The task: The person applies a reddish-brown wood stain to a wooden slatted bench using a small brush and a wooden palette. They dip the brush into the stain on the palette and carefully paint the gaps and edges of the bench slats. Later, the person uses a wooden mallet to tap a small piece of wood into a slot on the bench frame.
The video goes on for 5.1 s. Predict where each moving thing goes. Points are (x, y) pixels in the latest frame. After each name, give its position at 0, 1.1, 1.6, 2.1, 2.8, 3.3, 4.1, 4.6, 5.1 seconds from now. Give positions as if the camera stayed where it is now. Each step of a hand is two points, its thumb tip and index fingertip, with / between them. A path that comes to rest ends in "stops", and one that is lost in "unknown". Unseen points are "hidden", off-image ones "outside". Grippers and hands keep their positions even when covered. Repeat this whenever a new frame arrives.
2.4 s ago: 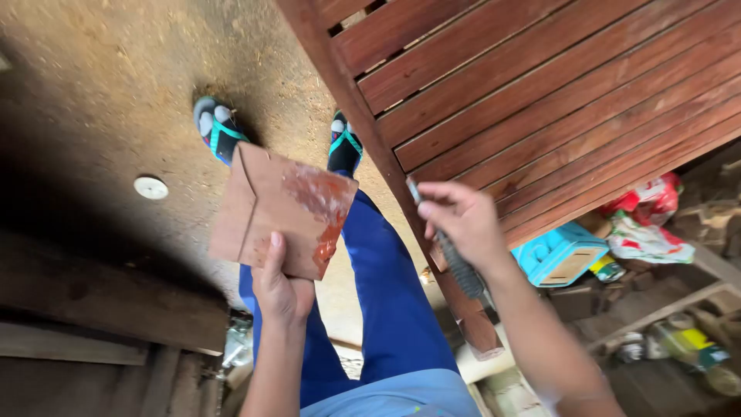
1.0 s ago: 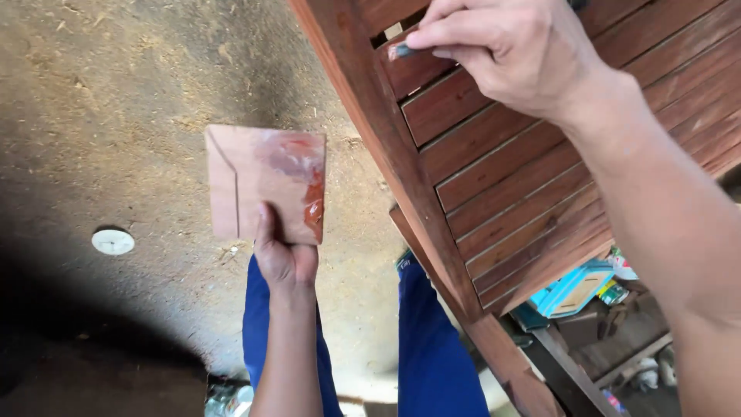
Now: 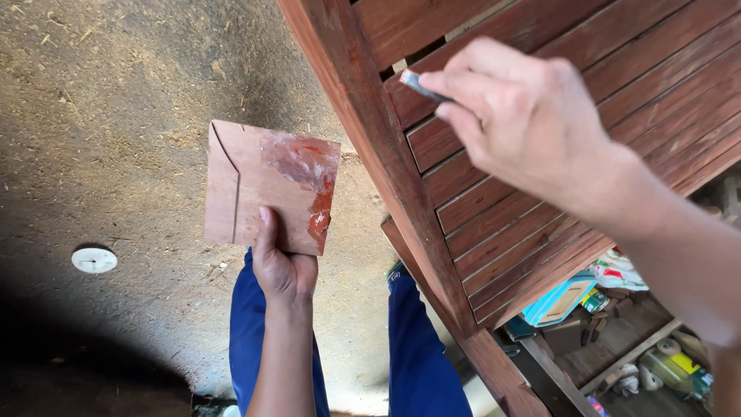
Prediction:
wooden palette with reddish-brown stain: (271, 188) (278, 225) (292, 259) (296, 261) (293, 246) (282, 254) (284, 255) (281, 257) (291, 258)
small dark-handled chisel-like applicator: (463, 110) (577, 292) (514, 281) (427, 310) (504, 170) (528, 177) (474, 244) (484, 268) (429, 324)
left hand: (265, 211)/(262, 190) (286, 264)/(277, 232) (306, 294)/(295, 260) (324, 296)/(278, 289) (318, 280)/(271, 273) (310, 286)/(265, 280) (311, 289)/(265, 281) (309, 291)/(264, 285) (317, 296)/(271, 292)
right hand: (437, 98)/(425, 79) (568, 272)/(555, 252) (480, 267)/(477, 258) (399, 300)/(388, 291) (455, 177)/(439, 188) (475, 179)/(444, 187) (441, 221)/(433, 206) (443, 243)/(431, 221) (393, 311)/(381, 297)

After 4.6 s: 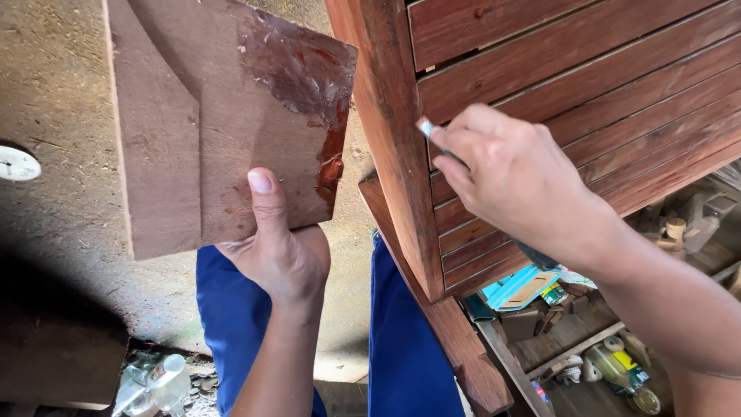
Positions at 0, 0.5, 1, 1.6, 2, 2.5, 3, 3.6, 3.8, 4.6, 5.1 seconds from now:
wooden palette with reddish-brown stain: (227, 122) (241, 130) (246, 122) (237, 128) (239, 125) (259, 132) (251, 96) (155, 128) (183, 74) (294, 67) (261, 65)
small dark-handled chisel-like applicator: (486, 195) (412, 246) (526, 95) (476, 163) (508, 191) (479, 231) (440, 228) (402, 287) (474, 286) (577, 224) (535, 226)
left hand: (261, 177)/(199, 158) (272, 188)/(209, 175) (280, 177)/(224, 159) (271, 181)/(214, 161) (275, 184)/(209, 151) (284, 189)/(234, 157) (246, 150)/(225, 111) (137, 157)/(170, 134) (163, 118)/(174, 83) (290, 132)/(261, 104) (277, 145)/(215, 114)
right hand: (441, 161)/(431, 130) (369, 226)/(357, 206) (469, 98)/(453, 101) (443, 135)/(442, 105) (470, 177)/(466, 149) (437, 217)/(429, 196) (396, 221)/(383, 194) (340, 270)/(324, 273) (425, 251)/(411, 247) (515, 196)/(499, 181) (458, 217)/(437, 219)

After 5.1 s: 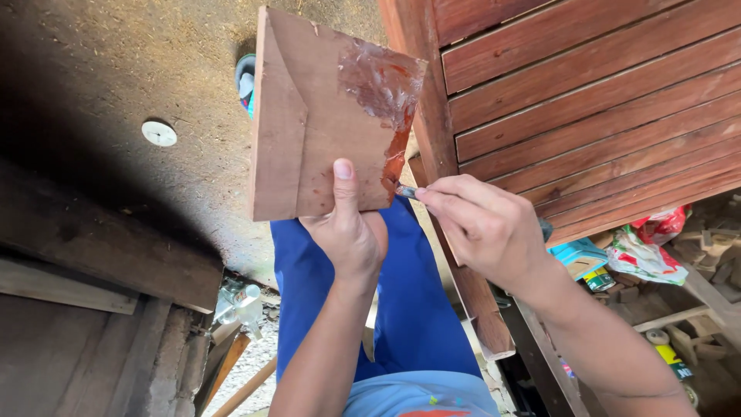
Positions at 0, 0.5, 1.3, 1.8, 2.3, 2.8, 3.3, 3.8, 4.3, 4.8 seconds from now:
wooden palette with reddish-brown stain: (330, 122) (302, 137) (302, 141) (302, 137) (309, 135) (312, 134) (316, 128) (316, 132) stops
small dark-handled chisel-like applicator: (475, 211) (519, 87) (532, 56) (541, 60) (501, 106) (442, 202) (506, 142) (525, 47) (537, 47) (530, 49)
left hand: (336, 160)/(308, 145) (310, 172)/(280, 150) (312, 176)/(275, 157) (311, 175)/(277, 155) (316, 171)/(282, 153) (322, 170)/(289, 155) (320, 161)/(293, 147) (319, 165)/(290, 150) (317, 166)/(286, 150) (315, 166)/(284, 150)
right hand: (431, 202)/(420, 202) (481, 86)/(469, 82) (481, 63)/(458, 69) (473, 59)/(461, 68) (480, 92)/(464, 74) (415, 193)/(400, 180) (467, 145)/(456, 132) (482, 52)/(461, 57) (487, 47)/(466, 59) (488, 48)/(462, 56)

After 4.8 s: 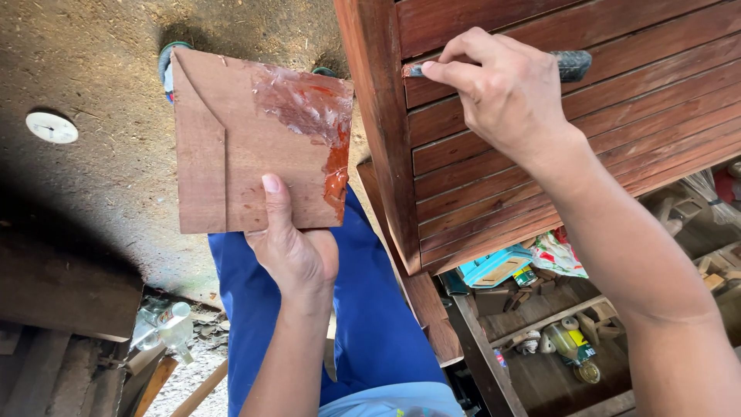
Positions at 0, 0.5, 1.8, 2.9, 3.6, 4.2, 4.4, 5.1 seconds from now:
wooden palette with reddish-brown stain: (262, 145) (261, 142) (265, 137) (259, 140) (262, 141) (255, 140) (244, 145) (252, 158)
small dark-handled chisel-like applicator: (498, 68) (501, 79) (509, 99) (422, 220) (430, 227) (425, 224) (470, 172) (492, 64)
left hand: (268, 183)/(228, 162) (266, 182)/(229, 161) (270, 177)/(232, 156) (271, 183)/(222, 164) (264, 178)/(244, 163) (282, 189)/(236, 181) (268, 188)/(223, 185) (277, 197)/(223, 186)
right hand: (457, 63)/(430, 68) (466, 71)/(440, 60) (486, 90)/(447, 80) (387, 210)/(367, 198) (397, 215)/(389, 212) (393, 212)/(374, 208) (430, 165)/(416, 158) (446, 64)/(428, 71)

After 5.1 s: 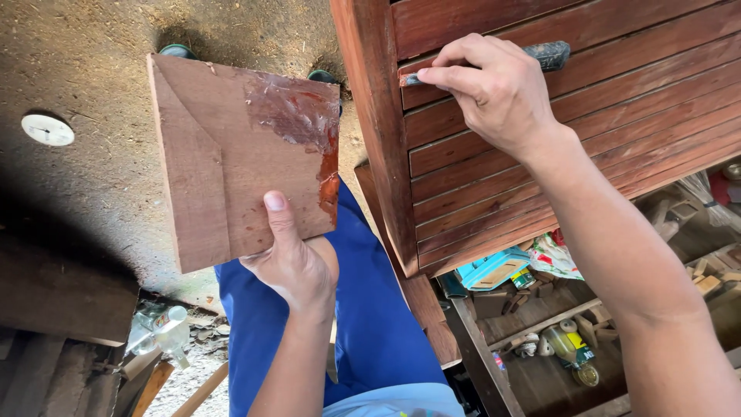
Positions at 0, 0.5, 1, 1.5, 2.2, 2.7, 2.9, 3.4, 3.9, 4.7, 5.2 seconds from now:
wooden palette with reddish-brown stain: (248, 160) (242, 160) (235, 158) (240, 144) (241, 143) (249, 152) (250, 152) (244, 154) (248, 152) (244, 141) (252, 141)
small dark-handled chisel-like applicator: (486, 67) (504, 90) (437, 139) (442, 165) (444, 199) (492, 86) (486, 84) (504, 87) (463, 124) (432, 163) (413, 224)
left hand: (272, 199)/(218, 188) (266, 201)/(215, 188) (260, 200)/(205, 189) (257, 185)/(218, 173) (253, 179)/(220, 167) (264, 190)/(218, 171) (267, 190)/(222, 170) (262, 193)/(217, 174) (264, 191)/(218, 172) (253, 179)/(220, 168) (267, 184)/(231, 172)
right hand: (440, 67)/(423, 74) (448, 70)/(440, 75) (415, 113)/(411, 89) (422, 142)/(413, 119) (416, 195)/(395, 189) (450, 89)/(435, 93) (449, 90)/(425, 95) (450, 84)/(434, 90) (443, 108)/(438, 86) (411, 152)/(399, 133) (384, 213)/(372, 203)

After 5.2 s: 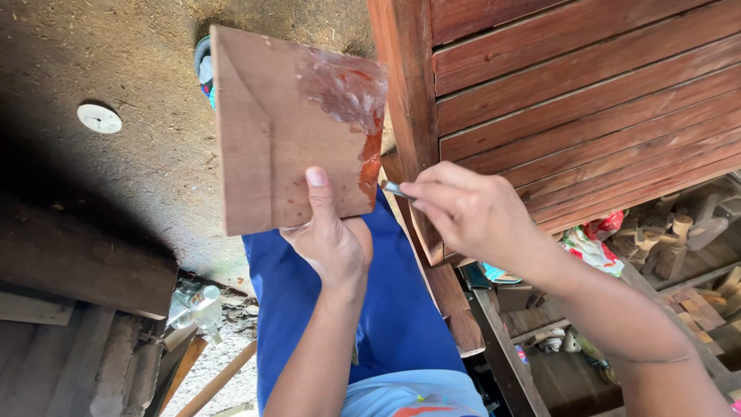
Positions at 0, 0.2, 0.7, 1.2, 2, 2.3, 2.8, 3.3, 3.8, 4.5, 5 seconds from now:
wooden palette with reddish-brown stain: (298, 131) (289, 129) (297, 147) (289, 146) (292, 148) (292, 151) (241, 116) (239, 109) (275, 128) (286, 129) (291, 124)
small dark-handled chisel-like applicator: (446, 212) (493, 174) (524, 73) (539, 104) (515, 152) (513, 194) (393, 259) (482, 191) (533, 51) (469, 139) (478, 171)
left hand: (310, 171)/(278, 159) (303, 169)/(268, 161) (312, 181)/(268, 165) (305, 183)/(261, 167) (297, 182)/(267, 163) (278, 182)/(264, 159) (232, 160)/(192, 129) (218, 144)/(208, 121) (268, 166)/(241, 137) (282, 168)/(253, 138) (277, 154)/(265, 139)
right hand: (417, 200)/(406, 191) (463, 174)/(443, 167) (481, 78)/(461, 86) (501, 83)/(477, 84) (499, 114)/(500, 85) (505, 150)/(510, 121) (358, 228)/(345, 215) (437, 179)/(430, 160) (492, 55)/(464, 65) (448, 108)/(452, 78) (453, 147)/(447, 118)

